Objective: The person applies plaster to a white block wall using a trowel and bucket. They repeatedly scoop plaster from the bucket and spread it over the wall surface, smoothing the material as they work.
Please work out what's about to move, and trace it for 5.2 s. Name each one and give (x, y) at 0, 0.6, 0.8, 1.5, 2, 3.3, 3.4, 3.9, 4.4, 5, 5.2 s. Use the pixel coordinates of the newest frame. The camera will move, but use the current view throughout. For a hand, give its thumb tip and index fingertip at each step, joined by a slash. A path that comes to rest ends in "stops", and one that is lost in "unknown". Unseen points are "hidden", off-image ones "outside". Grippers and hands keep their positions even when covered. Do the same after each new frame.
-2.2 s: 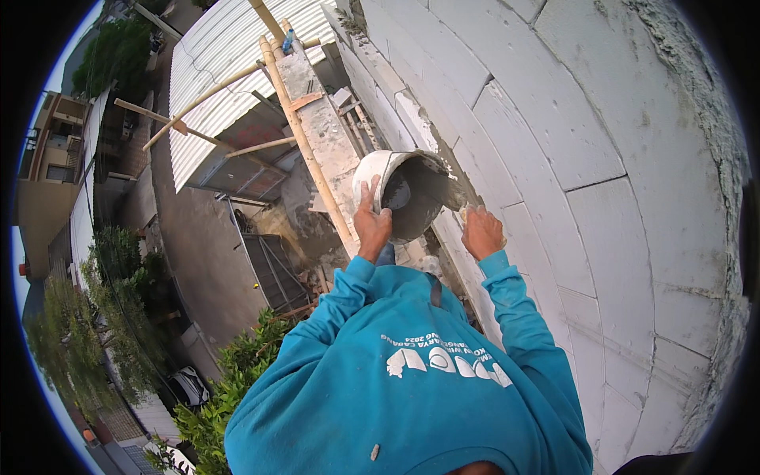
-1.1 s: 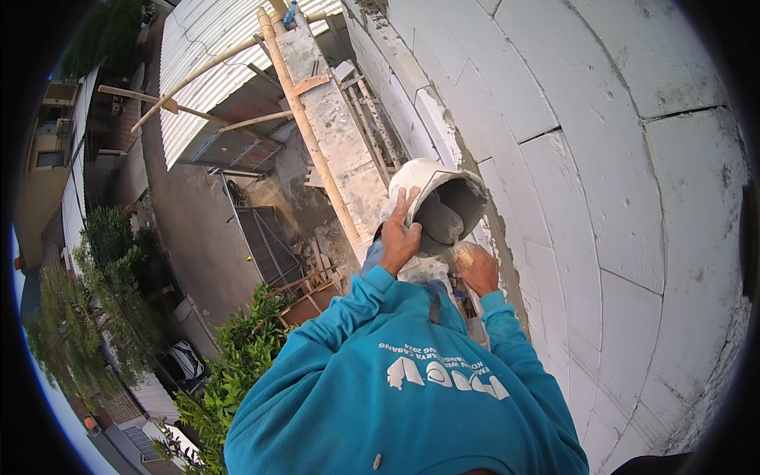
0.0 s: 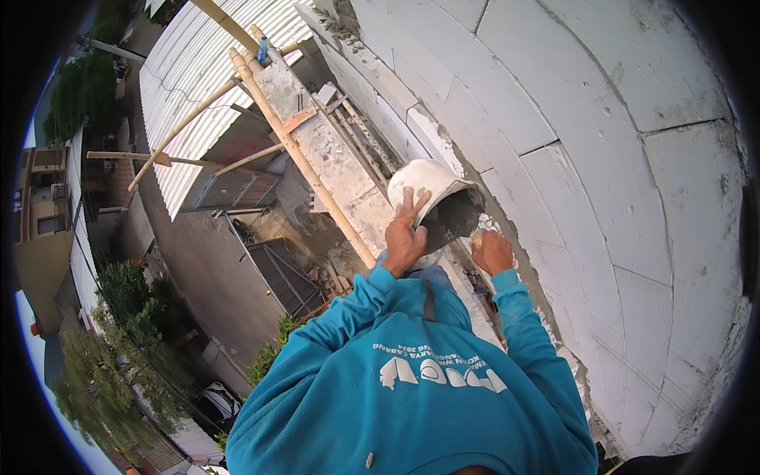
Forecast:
white plaster bucket: (436, 204) (406, 179) (378, 158) (351, 114) (314, 136) (317, 142) (312, 145) (292, 168) stops
wooden-handled trowel: (467, 222) (414, 205) (376, 178) (375, 128) (419, 113) (423, 154) (423, 157) (416, 149) (397, 125) (410, 137) (424, 155)
left hand: (419, 231)/(427, 194) (368, 198)/(371, 166) (342, 171)/(346, 151) (326, 123)/(328, 113) (290, 145)/(290, 136) (287, 147)/(291, 142) (282, 151)/(285, 146) (265, 177)/(267, 172) stops
right hand: (474, 247)/(482, 239) (425, 224)/(432, 217) (388, 203)/(398, 200) (380, 151)/(391, 156) (423, 118)/(424, 130) (401, 164)/(417, 171) (392, 161)/(413, 170) (381, 148)/(402, 158) (365, 141)/(387, 140) (381, 139)/(397, 148) (392, 151)/(411, 160)

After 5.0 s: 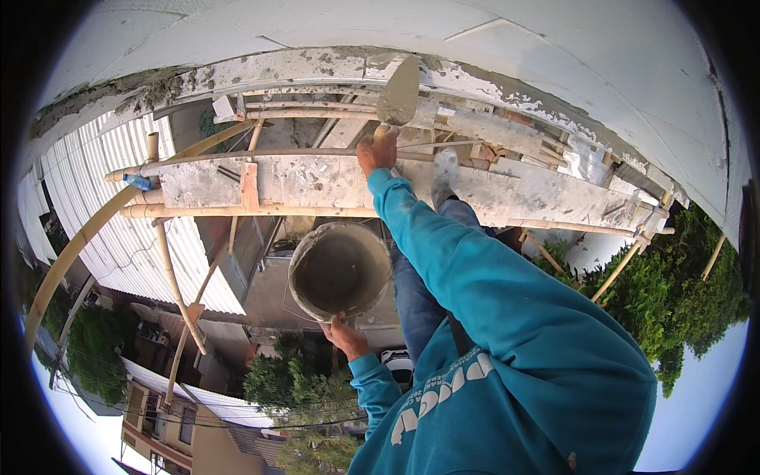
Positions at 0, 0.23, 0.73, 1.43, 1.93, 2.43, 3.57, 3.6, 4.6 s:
white plaster bucket: (340, 272) (338, 270) (337, 260) (334, 261) (341, 259) (342, 262) (355, 172) (355, 172) (344, 170)
wooden-handled trowel: (398, 100) (431, 101) (410, 98) (466, 116) (390, 95) (381, 87) (457, 97) (453, 101) (393, 144)
left hand: (341, 316)/(332, 305) (338, 316)/(324, 304) (333, 307)/(319, 296) (332, 305)/(323, 296) (335, 307)/(323, 296) (345, 307)/(332, 299) (369, 205)/(355, 201) (368, 205)/(354, 201) (362, 219)/(326, 191)
right hand: (371, 138)/(396, 125) (393, 133)/(421, 121) (390, 137)/(414, 119) (431, 137)/(456, 135) (373, 152)/(394, 129) (379, 139)/(393, 116) (475, 134)/(476, 118) (473, 138)/(474, 121) (422, 151)/(418, 133)

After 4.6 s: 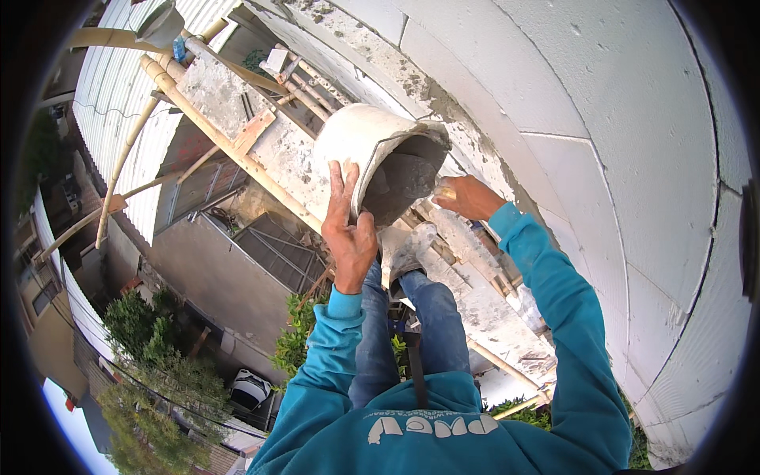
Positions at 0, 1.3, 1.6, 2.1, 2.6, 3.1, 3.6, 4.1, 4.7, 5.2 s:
white plaster bucket: (382, 164) (339, 195) (349, 215) (335, 212) (332, 216) (364, 208) (393, 229) (319, 149) (245, 172) (272, 135)
wooden-handled trowel: (416, 182) (430, 108) (415, 95) (453, 151) (465, 176) (438, 190) (428, 219) (345, 179) (414, 65) (363, 140)
left hand: (360, 217)/(354, 168) (321, 231)/(314, 215) (328, 248)/(322, 233) (311, 247)/(306, 237) (306, 255)/(299, 239) (336, 258)/(307, 217) (341, 280)/(331, 217) (278, 192)/(271, 168) (222, 215)/(218, 197) (244, 186)/(227, 157)
right hand: (436, 204)/(440, 188) (432, 135)/(442, 117) (414, 129)/(425, 127) (450, 181)/(453, 181) (467, 206)/(474, 202) (472, 246)/(476, 220) (457, 244)/(460, 223) (387, 229)/(393, 212) (425, 117)/(436, 86) (417, 214)/(413, 172)

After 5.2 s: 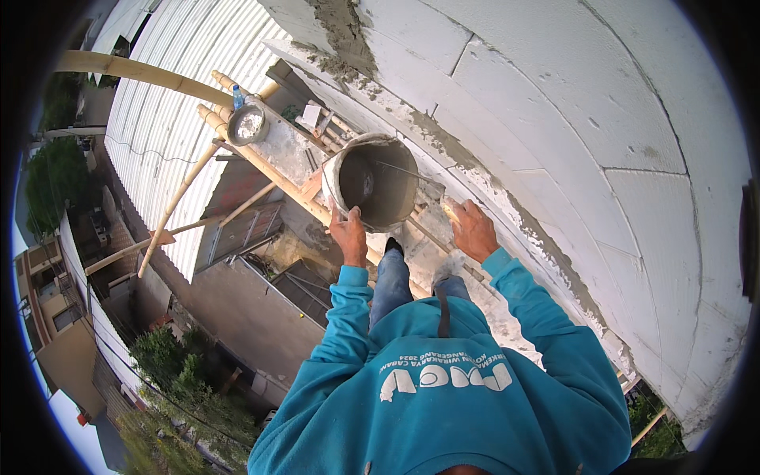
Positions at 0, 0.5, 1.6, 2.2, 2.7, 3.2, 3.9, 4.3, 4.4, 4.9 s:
white plaster bucket: (372, 182) (392, 181) (315, 248) (313, 271) (311, 268) (310, 260) (316, 264) stops
wooden-handled trowel: (425, 185) (418, 201) (429, 138) (413, 142) (404, 153) (431, 159) (436, 168) (394, 134) (385, 125) (465, 191)
left hand: (356, 210)/(340, 194) (367, 225)/(366, 185) (296, 273)/(291, 263) (296, 299)/(292, 293) (294, 293)/(288, 284) (290, 284)/(282, 275) (296, 288)/(288, 279) stops
right hand: (456, 223)/(453, 200) (440, 219)/(438, 202) (428, 173)/(438, 160) (395, 151)/(393, 157) (395, 176)/(407, 176) (417, 185)/(430, 187) (413, 181)/(413, 189) (374, 148)/(380, 156) (367, 142)/(376, 150) (454, 211)/(463, 217)

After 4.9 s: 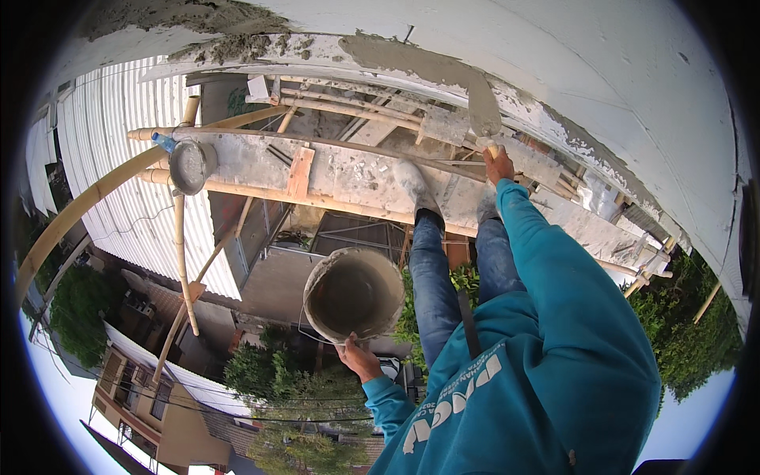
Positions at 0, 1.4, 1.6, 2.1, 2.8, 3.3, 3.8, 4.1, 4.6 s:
white plaster bucket: (354, 294) (377, 292) (377, 290) (373, 286) (362, 278) (374, 302) (374, 294) (375, 292) (359, 268)
wooden-handled trowel: (484, 115) (369, 31) (372, 40) (426, 70) (381, 71) (314, 69) (299, 47) (289, 49) (525, 164)
left hand: (352, 338)/(338, 328) (383, 331)/(372, 324) (381, 330)/(370, 323) (379, 327)/(367, 320) (368, 319)/(356, 312) (381, 338)/(369, 331) (380, 331)/(369, 324) (382, 329)/(369, 322) (365, 303)/(351, 296)
right hand: (481, 147)/(494, 147) (393, 70)/(395, 45) (401, 78)/(400, 54) (446, 107)/(446, 82) (387, 109)/(396, 102) (306, 99)/(318, 96) (307, 84)/(322, 61) (313, 87)/(320, 63) (530, 200)/(540, 183)

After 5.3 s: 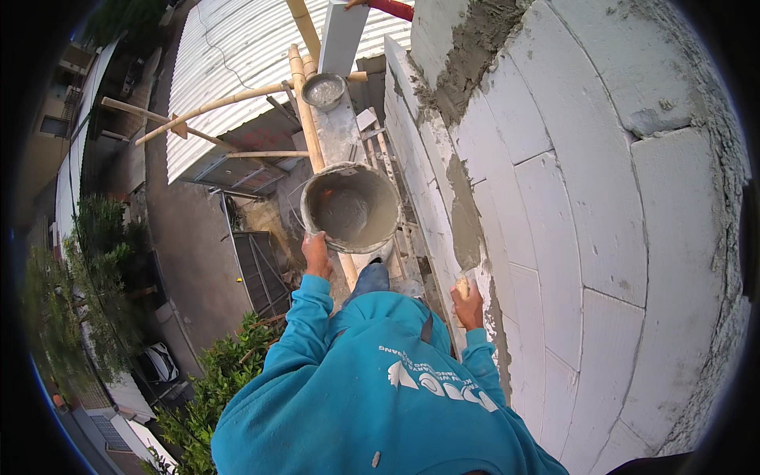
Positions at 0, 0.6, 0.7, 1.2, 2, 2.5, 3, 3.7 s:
white plaster bucket: (350, 208) (407, 219) (405, 220) (405, 219) (401, 203) (408, 194) (429, 206) (419, 221)
wooden-handled trowel: (465, 252) (432, 212) (432, 219) (431, 229) (423, 217) (428, 218) (414, 232) (426, 260)
left hand: (322, 233)/(319, 225) (381, 241)/(371, 208) (384, 241)/(372, 206) (383, 242)/(368, 209) (360, 231)/(357, 206) (367, 224)/(364, 187) (373, 224)/(378, 198) (375, 227)/(380, 221)
right hand: (451, 288)/(461, 281) (443, 262)/(447, 237) (442, 268)/(446, 245) (447, 267)/(449, 240) (442, 265)/(440, 238) (436, 254)/(445, 239) (435, 271)/(423, 261) (431, 296)/(417, 288)

